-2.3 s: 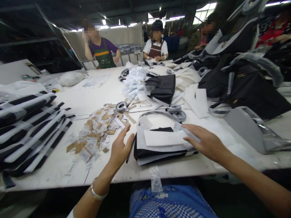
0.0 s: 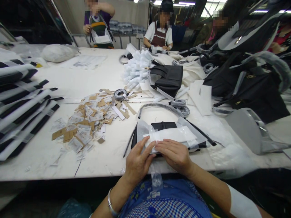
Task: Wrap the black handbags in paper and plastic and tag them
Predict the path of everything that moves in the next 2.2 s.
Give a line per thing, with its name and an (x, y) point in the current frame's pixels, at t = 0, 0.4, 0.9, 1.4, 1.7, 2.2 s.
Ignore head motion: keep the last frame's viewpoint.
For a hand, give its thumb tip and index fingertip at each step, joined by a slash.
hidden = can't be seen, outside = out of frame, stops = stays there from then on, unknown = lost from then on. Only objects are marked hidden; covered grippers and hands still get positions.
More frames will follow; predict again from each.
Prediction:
wide clear tape strip: (156, 179) (156, 179) (156, 179) (156, 177) (156, 178) (162, 183)
left hand: (152, 153)/(154, 143) (153, 153)/(154, 143) (152, 154)/(155, 146) (153, 156)/(156, 154) (154, 159)/(159, 154) (151, 157)/(160, 152)
right hand: (162, 150)/(155, 149) (161, 150)/(157, 151) (161, 150)/(155, 149) (166, 178)/(156, 175) (160, 180)/(153, 178) (171, 191)/(161, 191)

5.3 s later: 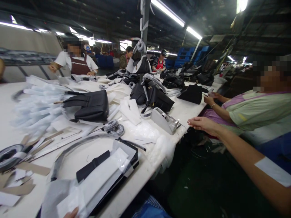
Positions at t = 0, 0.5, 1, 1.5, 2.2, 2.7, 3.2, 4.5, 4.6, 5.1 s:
clear tape strip: (183, 124) (181, 126) (178, 139) (87, 217) (67, 217) (75, 214) (76, 213) (74, 198) (74, 195) (72, 199)
right hand: (186, 121)/(187, 123) (182, 128)/(182, 129) (184, 140)/(180, 139) outside outside/(79, 206) (72, 216)/(79, 203) (73, 215)/(77, 201) (67, 196)/(68, 180) (64, 187)/(68, 175) (69, 204)/(58, 181)

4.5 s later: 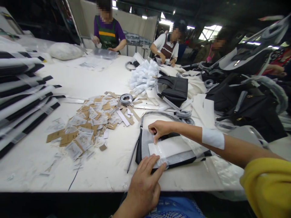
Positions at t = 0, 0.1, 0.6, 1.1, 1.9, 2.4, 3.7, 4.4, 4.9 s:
black handbag wrapped in white paper: (169, 148) (169, 148) (169, 148) (169, 148) (175, 148) (179, 150) outside outside outside
clear tape strip: (156, 148) (155, 146) (155, 148) (154, 145) (160, 153) hidden hidden hidden hidden
coiled strap in plastic wrap: (183, 115) (183, 115) (183, 115) (183, 115) hidden hidden (213, 138) (232, 147) (241, 139)
narrow white paper strip: hidden hidden hidden hidden hidden hidden (240, 167) (240, 167) (213, 148)
left hand: (152, 183)/(166, 165) (151, 183)/(166, 165) (151, 183)/(166, 165) (151, 180)/(167, 165) (144, 145)/(135, 132) (186, 160)/(172, 123) outside/(262, 156) outside/(245, 151) outside/(250, 143)
right hand: (153, 144)/(153, 134) (152, 137)/(152, 131) (155, 150)/(147, 130) (151, 131)/(150, 133) (205, 143)/(205, 130) (198, 114)/(196, 111) (227, 173)/(230, 162) (250, 181)/(252, 169) (222, 153)/(216, 153)

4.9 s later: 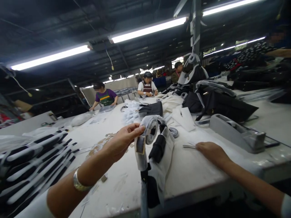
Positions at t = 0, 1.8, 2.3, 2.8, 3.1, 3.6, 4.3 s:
black handbag wrapped in white paper: (157, 160) (147, 151) (149, 141) (153, 138) (157, 148) (157, 156) (155, 159)
coiled strap in plastic wrap: (151, 129) (145, 129) (150, 120) (155, 120) (155, 117) (156, 118) (151, 121)
narrow white paper strip: (190, 146) hidden hidden hidden (153, 127) (149, 124) (144, 123)
left hand: (145, 127)/(148, 129) (151, 134)/(150, 124) (152, 130)/(151, 125) (150, 127)/(142, 116) (152, 124)/(150, 121) (151, 126)/(150, 124) (142, 125)/(147, 121)

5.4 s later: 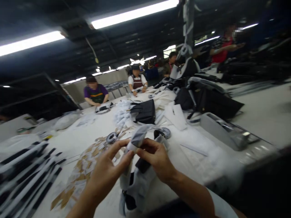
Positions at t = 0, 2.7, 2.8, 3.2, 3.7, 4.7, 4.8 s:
black handbag wrapped in white paper: (141, 174) hidden hidden (139, 169) (133, 181) (139, 177) (139, 179)
narrow white paper strip: (132, 147) hidden hidden (136, 141) (134, 143) (135, 146) (138, 147)
small clear tape piece: hidden (255, 141) (251, 141) (178, 143) (129, 146) (133, 147) (136, 149)
right hand: (136, 150)/(134, 145) (250, 140)/(254, 145) (250, 142)/(256, 148) (183, 146)/(183, 146) (128, 150)/(137, 155) (136, 147)/(136, 141) (136, 148)/(138, 141)

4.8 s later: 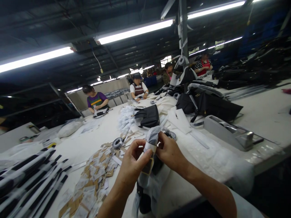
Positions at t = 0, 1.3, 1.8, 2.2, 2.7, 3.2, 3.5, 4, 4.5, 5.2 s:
black handbag wrapped in white paper: (154, 177) (156, 166) stops
brown hang tag with string and packet: hidden hidden (95, 166) (94, 148) (113, 135) (126, 121) (128, 120) (129, 126) (130, 121) (133, 131)
left hand: (153, 148)/(149, 145) (108, 168)/(111, 165) (103, 165)/(102, 161) (90, 144)/(90, 146) (107, 125)/(106, 126) (117, 120)/(118, 122) (119, 120)/(120, 116) (116, 121)/(121, 127) (123, 123)/(127, 125) (115, 111)/(117, 113)

